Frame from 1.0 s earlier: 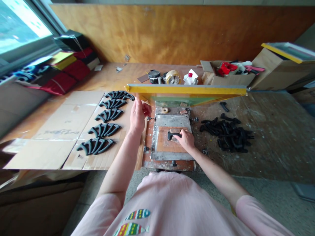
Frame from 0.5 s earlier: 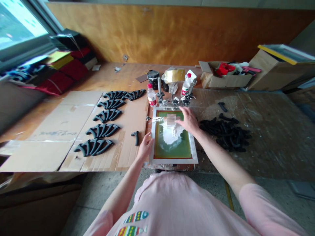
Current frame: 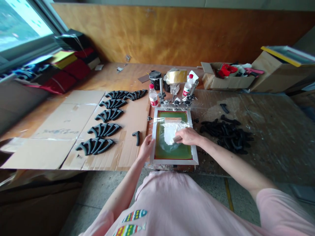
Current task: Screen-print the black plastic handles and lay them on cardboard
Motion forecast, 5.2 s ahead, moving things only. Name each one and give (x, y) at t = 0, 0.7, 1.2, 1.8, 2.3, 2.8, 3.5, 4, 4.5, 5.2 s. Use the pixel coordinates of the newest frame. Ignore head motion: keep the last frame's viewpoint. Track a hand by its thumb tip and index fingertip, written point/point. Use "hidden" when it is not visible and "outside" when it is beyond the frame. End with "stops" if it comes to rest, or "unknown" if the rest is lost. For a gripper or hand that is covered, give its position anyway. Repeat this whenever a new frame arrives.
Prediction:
screen-printing frame with yellow edge: (174, 136) (178, 126) (184, 96) (184, 96) (184, 96) (175, 135) (174, 136) (174, 135) (182, 96) (184, 98)
small wooden squeegee: (178, 137) (176, 106) (176, 106) (176, 106) (176, 106) (176, 106) (178, 139) (171, 123) hidden hidden
black plastic handle: hidden hidden (170, 134) (149, 136) (133, 138) stops
black plastic handle: hidden hidden hidden (205, 129) (173, 136) hidden hidden hidden (174, 136) (125, 141)
left hand: (154, 139)/(152, 136) (143, 119)/(151, 121) (168, 135)/(171, 140) unknown
right hand: (178, 140)/(176, 140) (195, 108)/(195, 106) (173, 139)/(175, 139) (205, 132)/(204, 128) (174, 139)/(170, 137) (197, 128)/(193, 126) (177, 141)/(176, 141) (172, 130)/(170, 123) (182, 131)/(185, 131) (208, 126)/(207, 125)

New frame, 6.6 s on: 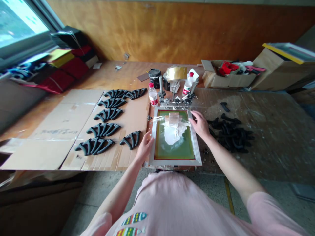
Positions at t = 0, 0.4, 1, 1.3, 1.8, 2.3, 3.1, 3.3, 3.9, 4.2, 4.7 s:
screen-printing frame with yellow edge: (174, 135) (174, 134) (174, 135) (178, 123) (186, 94) (186, 94) (184, 96) (178, 125) (173, 134) stops
small wooden squeegee: (174, 119) (175, 140) (172, 123) (175, 103) (175, 103) (175, 103) (175, 103) (175, 103) (173, 136) (173, 135) (175, 115)
black plastic handle: hidden hidden hidden hidden (164, 141) (118, 149) (122, 146) stops
black plastic handle: hidden hidden hidden hidden hidden (208, 129) (172, 135) hidden hidden hidden hidden
left hand: (153, 137)/(151, 132) (155, 138)/(153, 135) (154, 137)/(152, 133) (142, 115)/(151, 117) (169, 136)/(172, 143) (124, 146)/(126, 153) (137, 94)/(148, 106) (141, 117)/(151, 121) (155, 138)/(153, 135) (154, 138)/(153, 135) (152, 133)/(152, 130)
right hand: (190, 120)/(189, 114) (177, 139)/(174, 140) (172, 127)/(170, 120) unknown

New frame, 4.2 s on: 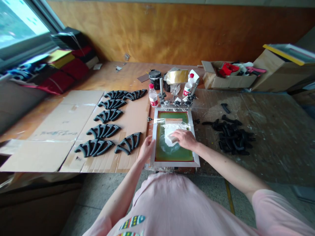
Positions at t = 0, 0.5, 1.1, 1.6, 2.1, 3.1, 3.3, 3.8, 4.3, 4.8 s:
screen-printing frame with yellow edge: (174, 136) (176, 137) (187, 99) (187, 99) (187, 99) (187, 99) (187, 99) (187, 99) (186, 101) (177, 135)
small wooden squeegee: (174, 137) (176, 117) hidden hidden hidden hidden (177, 94) stops
black plastic handle: (138, 138) (138, 138) (138, 138) (138, 138) (138, 138) (138, 136) (139, 119) (142, 103) stops
black plastic handle: (134, 140) (134, 140) (134, 140) (134, 140) (134, 140) (132, 137) (133, 120) (138, 103) stops
black plastic handle: (129, 142) (129, 142) (129, 142) (129, 142) (129, 142) (124, 136) (125, 118) (133, 101) (133, 103) (133, 105)
black plastic handle: (122, 148) (122, 148) (122, 148) (122, 148) (122, 148) (116, 139) (117, 119) (128, 103) (128, 104) (129, 106)
black plastic handle: hidden hidden (173, 136) (116, 156) (117, 151) (112, 145) (115, 126) (124, 107) stops
black plastic handle: hidden hidden hidden hidden (206, 121) (173, 137) (172, 136) (173, 135) (175, 135) hidden
left hand: (155, 140)/(153, 137) (152, 135)/(152, 132) (163, 130)/(167, 132) (123, 151)/(128, 155) (129, 149)/(124, 151) (138, 142)/(132, 140) (137, 125)/(132, 122) (141, 106)/(136, 105) (141, 98)/(145, 100) (152, 131)/(154, 129)
right hand: (177, 140)/(173, 141) (178, 117)/(179, 105) (176, 138)/(178, 138) (206, 123)/(203, 118) (204, 123)/(204, 120) (173, 148)/(169, 146) (179, 138)/(175, 137) (189, 141)/(187, 146) (169, 149)/(166, 137) (199, 121)/(196, 117)

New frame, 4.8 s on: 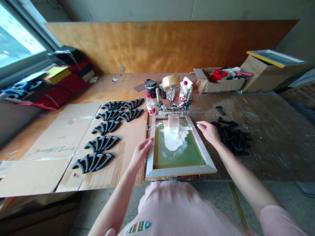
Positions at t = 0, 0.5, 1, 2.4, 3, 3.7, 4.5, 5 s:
screen-printing frame with yellow edge: (176, 143) (173, 143) (173, 143) (181, 108) (181, 108) (181, 108) (181, 108) (179, 132)
small wooden squeegee: (174, 121) (176, 132) (177, 151) hidden hidden hidden hidden (174, 111)
black plastic handle: hidden hidden hidden (165, 152) hidden hidden (137, 153) (137, 153)
black plastic handle: hidden hidden hidden hidden hidden (239, 135) (177, 146) hidden
pile of black plastic handles: (233, 137) (233, 137) (233, 137) (233, 137) (230, 136) (226, 135) stops
left hand: (152, 140)/(153, 138) (156, 148)/(153, 143) (156, 148)/(154, 144) (170, 148)/(174, 154) unknown
right hand: (196, 126)/(194, 122) (175, 135)/(176, 132) (177, 150)/(177, 152) (171, 151)/(173, 150) unknown

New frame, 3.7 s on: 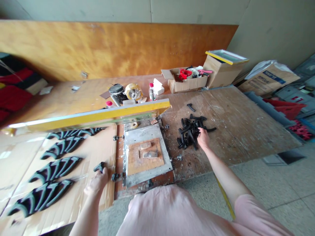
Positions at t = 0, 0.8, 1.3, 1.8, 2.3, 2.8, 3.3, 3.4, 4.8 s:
screen-printing frame with yellow edge: (116, 118) (116, 118) (123, 144) (139, 153) (140, 152) (132, 154) (116, 117) (116, 117) (133, 129)
small wooden squeegee: hidden hidden (123, 120) (130, 142) (136, 155) (135, 128) stops
black plastic handle: (197, 132) (137, 156) hidden hidden hidden hidden (136, 153) (133, 151) (71, 183)
pile of black plastic handles: (192, 132) (178, 137) stops
right hand: (199, 134)/(197, 130) (145, 153)/(141, 151) (141, 169)/(139, 163) (138, 143)/(137, 139) (142, 156)/(139, 158) (142, 123)/(142, 116) (145, 151)/(148, 150) (142, 152)/(146, 152) (140, 165)/(136, 158)

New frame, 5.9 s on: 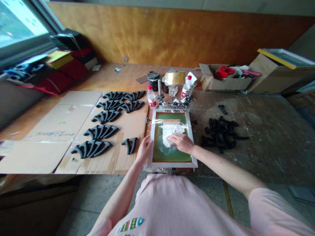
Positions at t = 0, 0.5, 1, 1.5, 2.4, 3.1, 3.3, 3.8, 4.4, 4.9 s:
screen-printing frame with yellow edge: (172, 138) (175, 133) (176, 99) (176, 99) (182, 100) (172, 137) (172, 137) (173, 138) (181, 100) (184, 97)
small wooden squeegee: (172, 141) (174, 109) hidden hidden hidden (172, 135) (176, 138) (172, 121) hidden hidden
black plastic handle: hidden hidden (171, 136) (114, 151) (121, 146) stops
black plastic handle: hidden hidden hidden (207, 141) (171, 136) hidden hidden hidden (173, 138) (126, 146)
left hand: (153, 141)/(151, 137) (143, 125)/(149, 127) (165, 133)/(168, 136) (122, 147)/(123, 152) (139, 101)/(149, 111) (153, 141)/(151, 136) (153, 140)/(152, 137) (153, 139)/(150, 134) (139, 106)/(148, 107) (134, 142)/(138, 148)
right hand: (175, 140)/(171, 141) (188, 107)/(190, 101) (173, 140)/(175, 139) (211, 144)/(208, 144) (167, 148)/(164, 139) (174, 137)/(172, 137) (176, 142)/(174, 142) (173, 126)/(171, 116) (177, 138)/(180, 138) (201, 137)/(196, 130)

